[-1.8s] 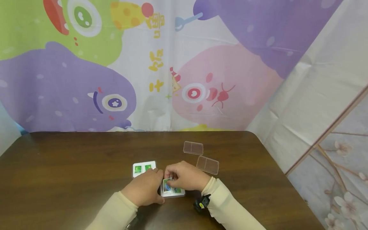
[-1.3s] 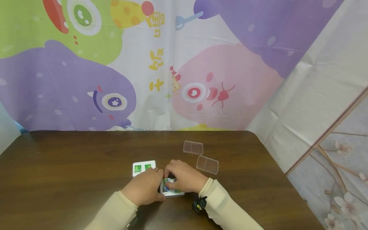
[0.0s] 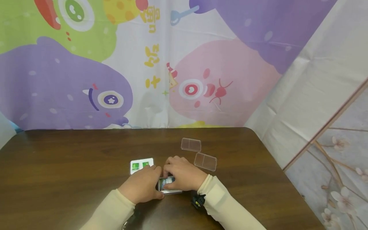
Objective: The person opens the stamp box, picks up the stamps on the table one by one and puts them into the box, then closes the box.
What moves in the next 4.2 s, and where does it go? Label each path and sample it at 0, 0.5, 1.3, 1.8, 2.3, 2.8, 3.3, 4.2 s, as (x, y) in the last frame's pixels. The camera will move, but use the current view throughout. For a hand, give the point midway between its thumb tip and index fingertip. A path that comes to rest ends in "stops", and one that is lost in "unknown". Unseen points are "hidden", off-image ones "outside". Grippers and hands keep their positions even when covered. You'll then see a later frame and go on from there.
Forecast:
clear plastic lid: (205, 161) (205, 161) (205, 161) (205, 161) (205, 162) (205, 162) (204, 162) (171, 180)
right hand: (164, 181) (172, 176) (176, 175) (206, 160) (205, 162) (204, 162) (204, 162) (174, 179)

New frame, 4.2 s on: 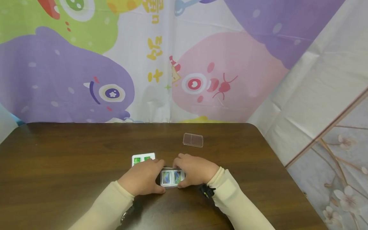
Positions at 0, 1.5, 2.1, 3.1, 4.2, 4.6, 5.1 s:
blue-green landscape stamp: (166, 177) (166, 177) (200, 159) hidden hidden hidden hidden
white stamp box with blue stamps: (173, 178) (173, 178) (207, 161) hidden (220, 156) stops
white stamp box with green stamps: (143, 160) (143, 160) (143, 160) (144, 162) (161, 172) (172, 179) (173, 180)
clear plastic lid: (173, 176) (173, 177) (207, 161) hidden hidden hidden hidden
clear plastic lid: (193, 140) (193, 140) (193, 140) (193, 140) (194, 141) (193, 146) (192, 150)
left hand: (163, 177) (162, 177) (162, 177) (137, 160) (151, 172) (161, 178) (163, 180)
right hand: (176, 175) (175, 176) (206, 160) (198, 148) (193, 152) (193, 152) (193, 155)

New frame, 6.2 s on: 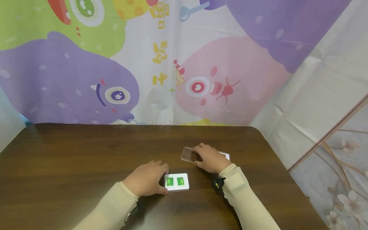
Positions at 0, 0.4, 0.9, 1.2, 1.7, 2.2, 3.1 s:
blue-green landscape stamp: hidden hidden hidden (214, 156) (214, 156) (212, 158) (207, 162)
white stamp box with blue stamps: (224, 157) (224, 157) (224, 157) (224, 157) (224, 157) (219, 160) (212, 165)
clear plastic lid: hidden hidden (220, 157) (220, 157) (220, 157) (217, 159) (211, 164)
clear plastic lid: (191, 156) (192, 157) (186, 161) (179, 173) (176, 180) (176, 180) (170, 180)
right hand: (191, 154) (191, 154) (186, 160) (179, 172) (176, 177) (192, 159) (205, 162)

